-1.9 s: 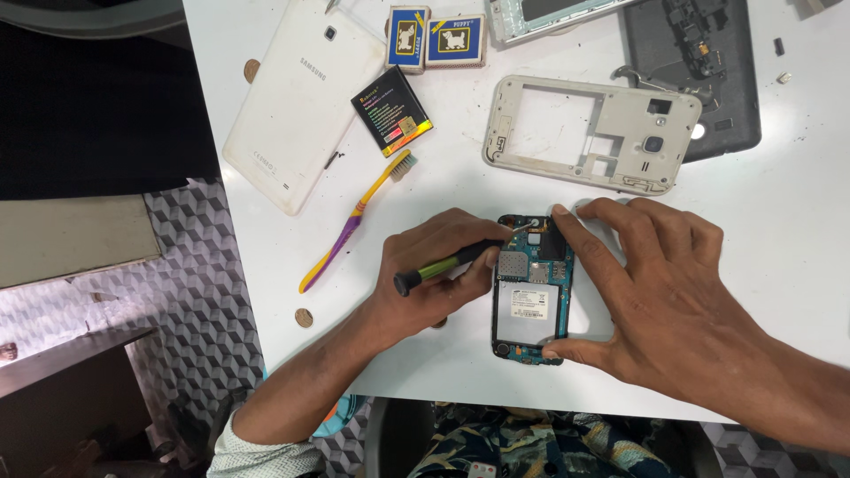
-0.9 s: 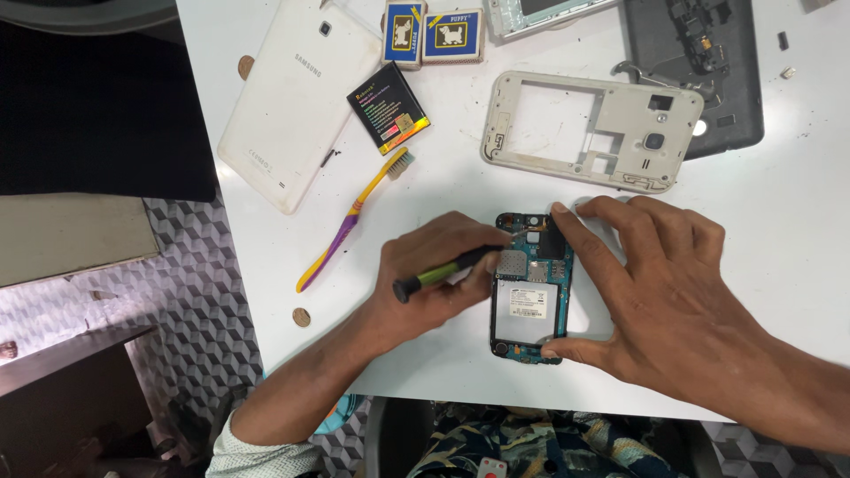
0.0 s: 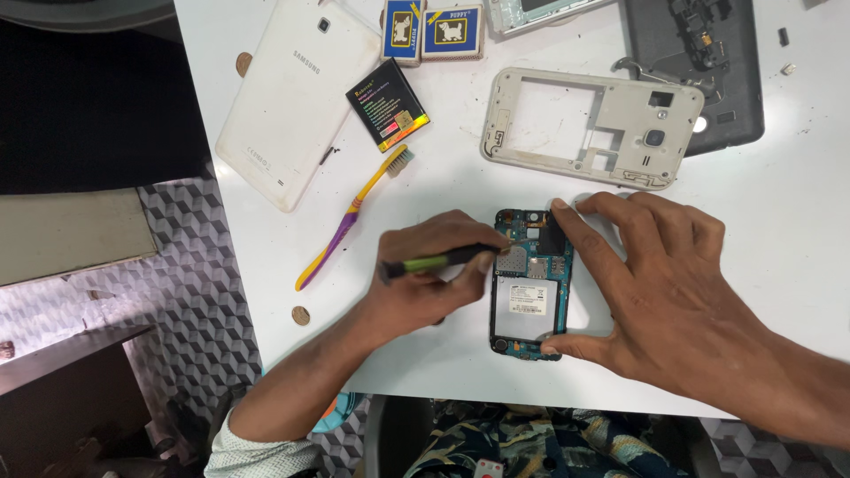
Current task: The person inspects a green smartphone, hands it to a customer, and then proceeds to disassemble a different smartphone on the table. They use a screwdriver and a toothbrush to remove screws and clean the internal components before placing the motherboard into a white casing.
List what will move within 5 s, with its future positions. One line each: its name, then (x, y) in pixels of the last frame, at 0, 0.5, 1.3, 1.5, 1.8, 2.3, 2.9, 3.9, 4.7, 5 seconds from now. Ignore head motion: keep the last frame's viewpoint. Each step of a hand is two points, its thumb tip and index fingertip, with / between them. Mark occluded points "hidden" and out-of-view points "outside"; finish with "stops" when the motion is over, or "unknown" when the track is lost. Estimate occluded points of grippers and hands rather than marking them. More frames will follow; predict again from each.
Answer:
green and black screwdriver: (452, 258) (443, 200) (459, 183) stops
yellow and purple toothbrush: (351, 215) (351, 215) (329, 194) (426, 252) (444, 240) (440, 233) (446, 251) (420, 249) (364, 209) (331, 169)
opened smartphone with exposed blue motherboard: (530, 284) (538, 291) (539, 293) (551, 299) (551, 304) (550, 301) (548, 300) (547, 292) stops
left hand: (493, 262)/(501, 239) (427, 217)/(464, 171) (326, 248)/(310, 233) (425, 311)/(433, 294) (424, 291)/(457, 261) (418, 286)/(447, 253) (416, 284)/(445, 256) (404, 290)/(420, 265) (359, 259)/(350, 221) (330, 218)/(319, 185)
right hand: (550, 353)/(566, 218) (562, 362)/(578, 219) (554, 372)/(581, 213) (570, 376)/(568, 215) (581, 382)/(561, 220) (577, 380)/(559, 216) (578, 377)/(558, 215) (573, 370)/(567, 213) (574, 373)/(570, 214) (566, 372)/(573, 211)

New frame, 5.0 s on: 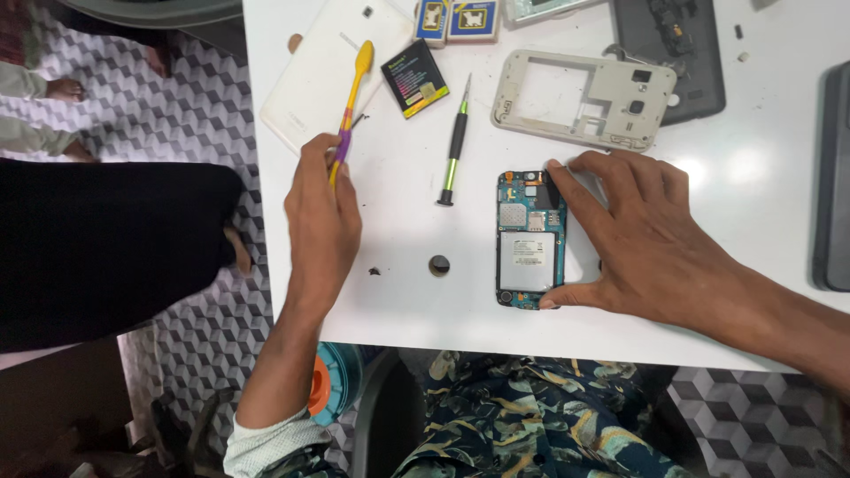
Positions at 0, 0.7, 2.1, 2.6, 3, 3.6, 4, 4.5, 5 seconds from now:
green and black screwdriver: (457, 139) (456, 143) (451, 223) (446, 227) (449, 227) (444, 229) (437, 225) stops
left hand: (342, 174)/(335, 144) (464, 155)/(456, 116) (465, 226)/(483, 201) (466, 227)/(479, 204) (469, 228)/(481, 204) (469, 225)/(479, 207) (456, 220)/(472, 201) stops

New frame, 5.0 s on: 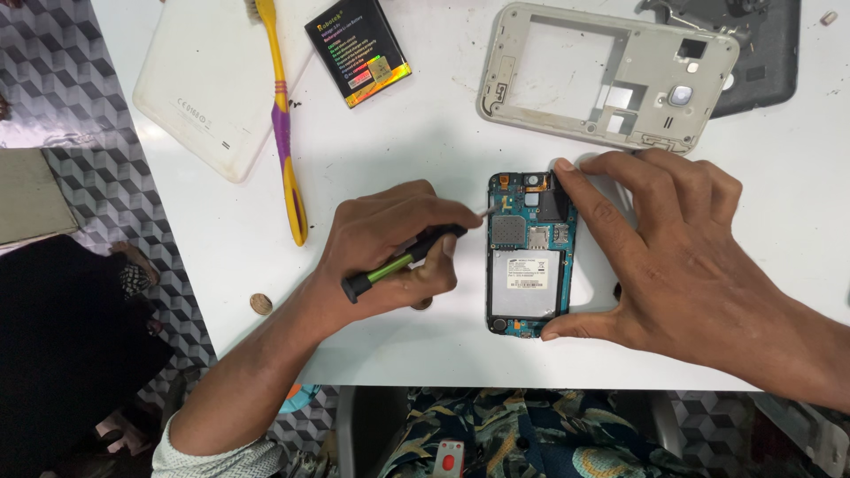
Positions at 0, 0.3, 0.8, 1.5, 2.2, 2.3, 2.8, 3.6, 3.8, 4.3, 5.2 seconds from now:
green and black screwdriver: (417, 251) (418, 251) (409, 249) (412, 250) (412, 258) (414, 257) (408, 257) (432, 272) (435, 282) (469, 294) (461, 284)
left hand: (445, 240)/(466, 217) (444, 239)/(465, 216) (433, 237)/(455, 219) (440, 240)/(460, 222) (442, 244)/(459, 232) (446, 245)/(460, 232) (437, 247)/(452, 232) (461, 261)/(482, 248) (473, 277)/(494, 259) (497, 293)/(518, 268) (497, 276)/(511, 255)

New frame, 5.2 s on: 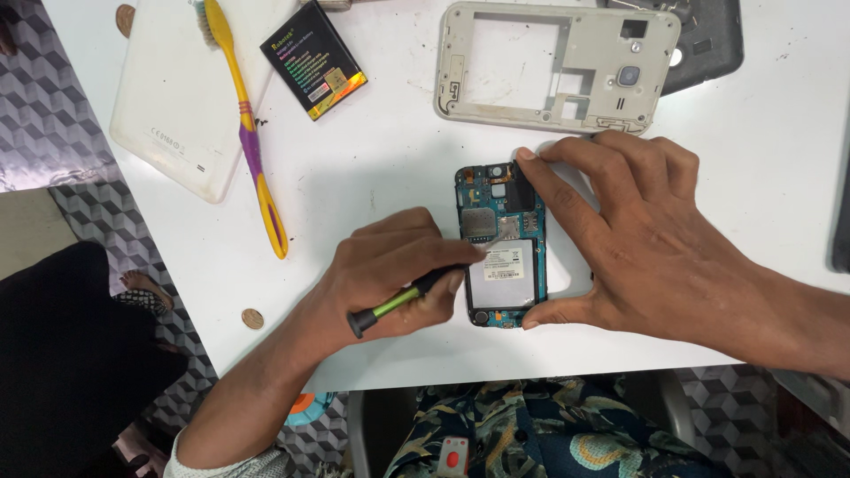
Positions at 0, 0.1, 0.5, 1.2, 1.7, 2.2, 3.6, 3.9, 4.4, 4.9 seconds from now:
green and black screwdriver: (426, 283) (428, 291) (410, 260) (444, 273) (445, 271) (439, 267) (460, 295) (452, 289) (443, 291) (444, 294)
opened smartphone with exposed blue motherboard: (501, 244) (500, 245) (501, 246) (499, 239) (498, 238) (498, 238) (518, 238) (514, 242) stops
left hand: (463, 272)/(472, 250) (460, 279)/(473, 263) (443, 260)/(458, 225) (469, 273)/(486, 241) (471, 273)/(488, 242) (473, 262)/(484, 232) (490, 265)/(504, 252) (482, 266)/(500, 247) (470, 270)/(492, 251) (468, 281)/(489, 257)
right hand: (533, 337)/(531, 171) (532, 337)/(532, 171) (546, 338)/(538, 165) (545, 246)/(540, 214) (546, 248)/(541, 215) (545, 248)/(539, 215) (551, 233)/(559, 216) (556, 226)/(546, 215) (551, 226)/(543, 213) (548, 228)/(539, 212)

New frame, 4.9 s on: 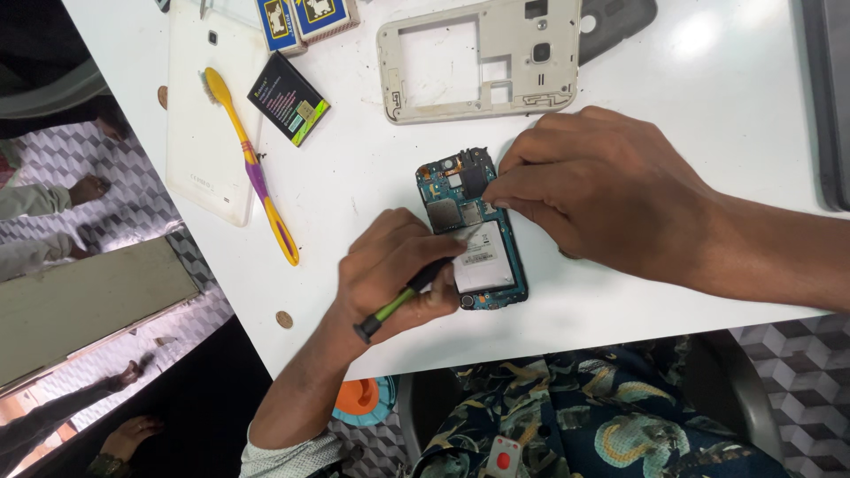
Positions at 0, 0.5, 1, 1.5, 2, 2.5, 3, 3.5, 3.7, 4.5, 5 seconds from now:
green and black screwdriver: (418, 281) (433, 283) (434, 292) (421, 290) (436, 291) (428, 314) (391, 218) (401, 215) (401, 212) (393, 213) (396, 217)
left hand: (445, 269)/(452, 244) (461, 271)/(467, 251) (457, 274)/(468, 260) (443, 271)/(450, 254) (463, 275)/(469, 258) (463, 298)/(467, 291) (423, 234)/(414, 190) (424, 235)/(421, 185) (424, 233)/(422, 185) (426, 232)/(412, 183) (430, 249)/(416, 190)
right hand: (507, 212)/(498, 198) (502, 210)/(504, 198) (513, 231)/(501, 199) (517, 224)/(504, 200) (515, 223)/(504, 198) (515, 225)/(497, 197) (518, 241)/(499, 202) (515, 236)/(501, 201) (518, 236)/(504, 200) (514, 212)/(500, 155) (516, 230)/(495, 136)

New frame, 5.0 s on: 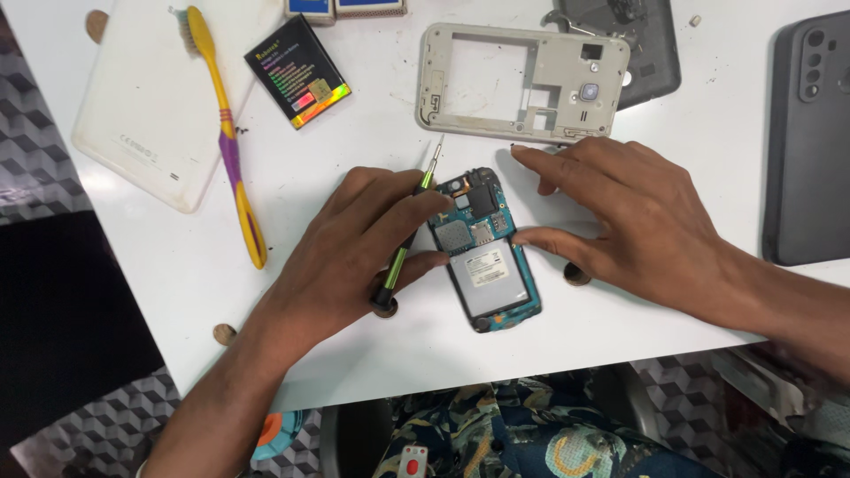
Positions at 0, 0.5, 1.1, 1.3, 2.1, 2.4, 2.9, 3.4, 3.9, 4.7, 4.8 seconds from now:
green and black screwdriver: (410, 228) (404, 222) (374, 210) (375, 210) (375, 231) (378, 231) (377, 232) (378, 254) (368, 240) (392, 239) (394, 240)
opened smartphone with exposed blue motherboard: (482, 250) (498, 240) stops
left hand: (442, 267)/(443, 201) (454, 263)/(426, 195) (417, 218)/(396, 181) (419, 215)/(397, 178) (409, 224)/(404, 205) (409, 228)/(408, 211) (410, 224)/(407, 208) (398, 248)/(406, 215) (396, 233)/(401, 208) (389, 252)/(413, 211) (387, 242)/(409, 210)
right hand: (529, 252)/(524, 156) (531, 247)/(525, 185) (531, 237)/(523, 193) (530, 235)/(522, 192) (532, 231)/(522, 189) (529, 229)/(520, 191) (530, 229)/(522, 195) stops

